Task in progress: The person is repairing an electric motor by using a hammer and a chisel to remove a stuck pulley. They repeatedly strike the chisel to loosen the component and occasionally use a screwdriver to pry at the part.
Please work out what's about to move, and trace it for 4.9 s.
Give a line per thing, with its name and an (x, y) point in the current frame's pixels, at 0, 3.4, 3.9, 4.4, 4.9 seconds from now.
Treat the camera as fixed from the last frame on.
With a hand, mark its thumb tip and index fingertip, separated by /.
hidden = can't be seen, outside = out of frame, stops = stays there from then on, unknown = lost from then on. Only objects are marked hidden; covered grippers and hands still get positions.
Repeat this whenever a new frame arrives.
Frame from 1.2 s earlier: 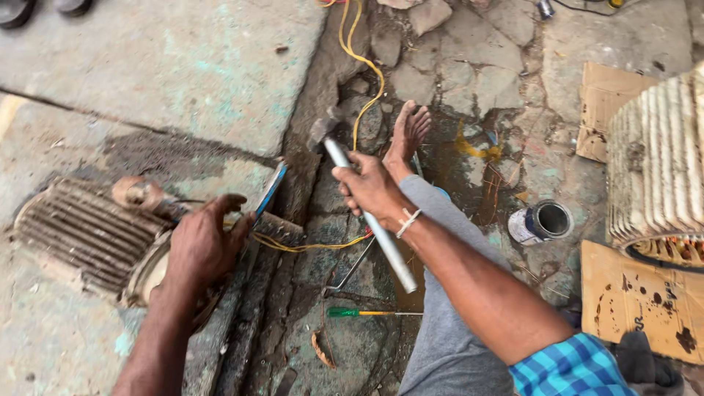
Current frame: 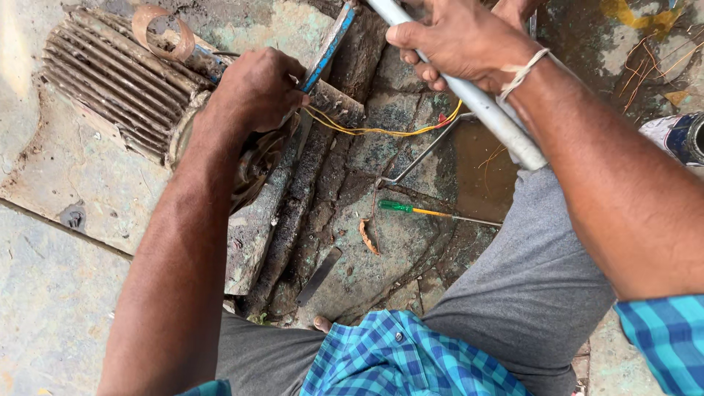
hammer with silver metal handle: (424, 46) (443, 99) (334, 152) (354, 117) (414, 81)
blue steel chisel: (326, 53) hidden (279, 116) stops
right hand: (405, 34)/(410, 44) (405, 30)/(412, 54) (330, 170)/(332, 137) (351, 141)/(352, 90) (396, 137)/(400, 81)

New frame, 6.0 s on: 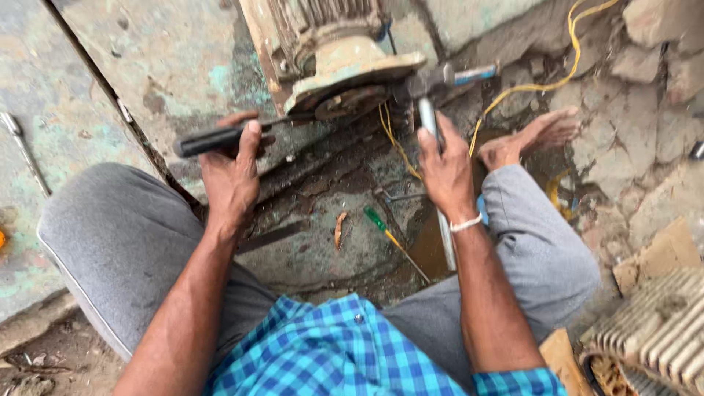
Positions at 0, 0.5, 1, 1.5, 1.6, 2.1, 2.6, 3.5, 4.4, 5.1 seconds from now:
hammer with silver metal handle: (432, 137) (437, 131) (440, 134) (444, 133) (502, 125) (507, 126) (510, 129) (449, 142) (394, 166) (358, 206)
large black-handled screwdriver: (242, 134) (243, 135) (245, 134) (251, 132) (252, 131) (256, 127) (255, 127) (235, 124) (241, 116) (200, 117)
left hand: (255, 122)/(255, 113) (250, 124)/(252, 115) (262, 123)/(261, 113) (265, 122)/(264, 110) (267, 125)/(264, 113) (274, 125)/(270, 113) (271, 125)/(268, 112) (252, 119)/(250, 105) (253, 112)/(249, 103) (207, 93)/(193, 94)
right hand: (419, 127)/(428, 107) (423, 126)/(438, 100) (429, 132)/(438, 107) (432, 136)/(443, 111) (491, 143)/(513, 112) (507, 141)/(527, 111) (504, 144)/(509, 123) (417, 137)/(423, 115) (364, 152)/(365, 143) (349, 209)/(357, 191)

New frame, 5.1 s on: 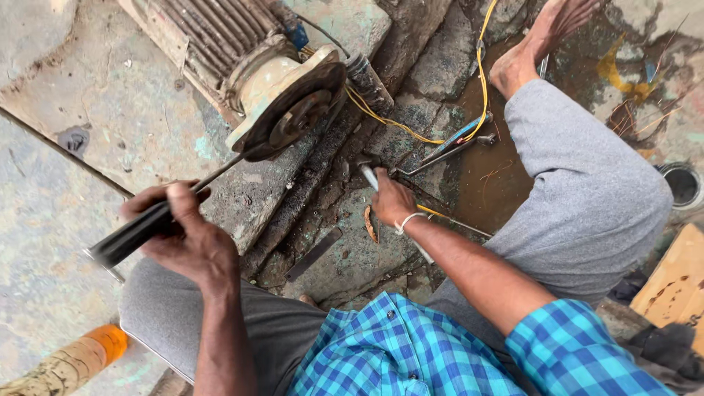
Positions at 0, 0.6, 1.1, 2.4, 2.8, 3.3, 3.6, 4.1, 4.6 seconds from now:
hammer with silver metal handle: (381, 194) (381, 214) stops
blue steel chisel: (459, 137) (459, 137) (459, 137) (460, 142) (457, 144) (409, 125) (325, 184) (198, 206) (199, 200)
large black-handled screwdriver: (176, 204) (215, 194) (176, 200) (330, 210) (352, 224) (344, 198) (347, 227) stops
left hand: (168, 184)/(163, 188) (206, 174)/(208, 188) (170, 188)/(171, 188) (330, 215)/(316, 205) (344, 222)/(337, 211) (346, 196)/(336, 185) (341, 180)/(331, 162) (219, 182)/(217, 167) (234, 200)/(243, 190)
right hand: (380, 197)/(381, 176) (317, 115)/(365, 60) (366, 76)/(363, 81) (446, 143)/(466, 127) (447, 133)/(482, 126) (423, 126)/(427, 119) (356, 217)/(360, 182) (367, 201)/(374, 189) (348, 247)/(349, 231)

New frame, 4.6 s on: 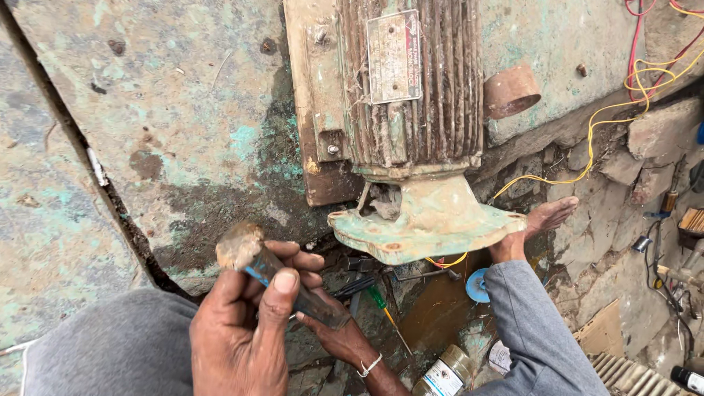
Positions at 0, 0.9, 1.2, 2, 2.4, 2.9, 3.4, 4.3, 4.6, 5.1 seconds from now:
hammer with silver metal handle: (356, 295) (356, 295) (356, 295) (340, 303) (350, 304) (513, 321) outside (590, 358) (574, 335) (575, 336)
blue steel chisel: (280, 280) (279, 314) (574, 371) (588, 288) (582, 293) (624, 324) (622, 330) (529, 322) (552, 291) (441, 374)
left hand: (288, 272)/(290, 250) (310, 333)/(273, 297) (501, 304)/(505, 284) (500, 237)/(520, 213) (512, 237)/(519, 200) (521, 228)/(536, 198) (520, 232)/(537, 204) (449, 243)/(444, 234) (468, 229)/(469, 210) (402, 372)/(378, 356)
right hand: (296, 315)/(299, 291) (312, 287)/(316, 278) (317, 270)/(337, 253) (328, 273)/(352, 254) (348, 264)/(359, 261) (494, 308)/(488, 283) (694, 377)/(659, 354) (551, 340)/(567, 302) (540, 325)/(552, 287) (542, 327)/(552, 290)

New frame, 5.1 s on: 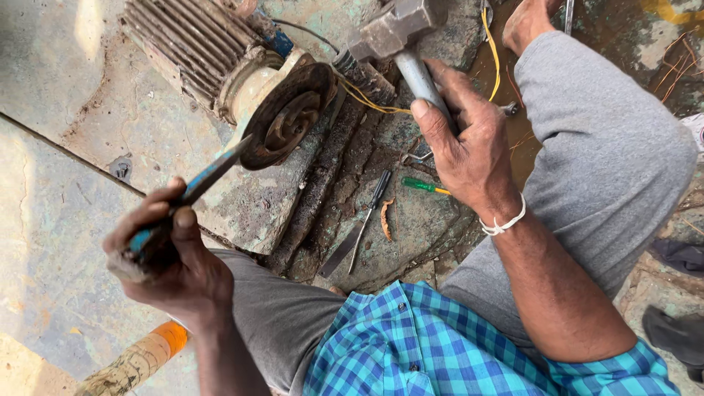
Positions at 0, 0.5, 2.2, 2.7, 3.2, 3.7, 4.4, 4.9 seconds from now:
hammer with silver metal handle: (424, 86) (418, 90) hidden (361, 36) (365, 39) (425, 38) (434, 121) (462, 108)
blue steel chisel: (189, 198) (230, 103) (268, 52) (267, 53) (265, 54) (268, 47) (265, 89) (265, 89)
left hand: (187, 210)/(164, 209) (258, 96)/(240, 85) (289, 54)/(271, 36) (288, 60)/(274, 32) (289, 62)/(269, 41) (285, 7)/(282, 38) (323, 184)/(315, 177) (381, 213)/(368, 199)
right hand: (413, 104)/(421, 61) (411, 109)/(417, 63) (367, 46)/(408, 37) (356, 53)/(380, 20) (365, 54)/(370, 5) (408, 51)/outside (393, 70)/(397, 73) (431, 59)/(438, 74)

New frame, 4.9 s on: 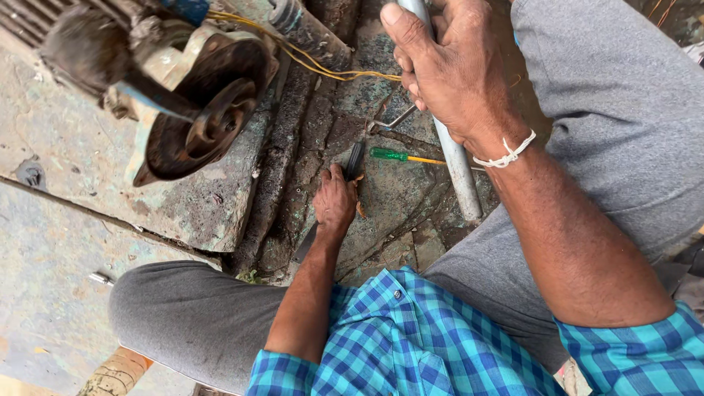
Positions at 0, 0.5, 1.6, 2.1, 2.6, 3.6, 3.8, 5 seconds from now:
hammer with silver metal handle: (431, 77) (499, 88) (524, 32) outside outside (466, 28) (479, 9) outside
large black-handled screwdriver: (348, 183) (370, 49) (339, 26) (335, 25) (327, 20) (315, 26) (311, 34) (299, 47)
left hand: (353, 183)/(337, 170) (385, 47)/(378, 19) (377, 20)/outside (370, 23)/outside (358, 21)/outside (353, 26)/(332, 2) (351, 31)/(330, 6) (357, 109)/(347, 85)
right hand: (386, 12)/(398, 30) outside/(476, 13) outside outside outside outside outside outside

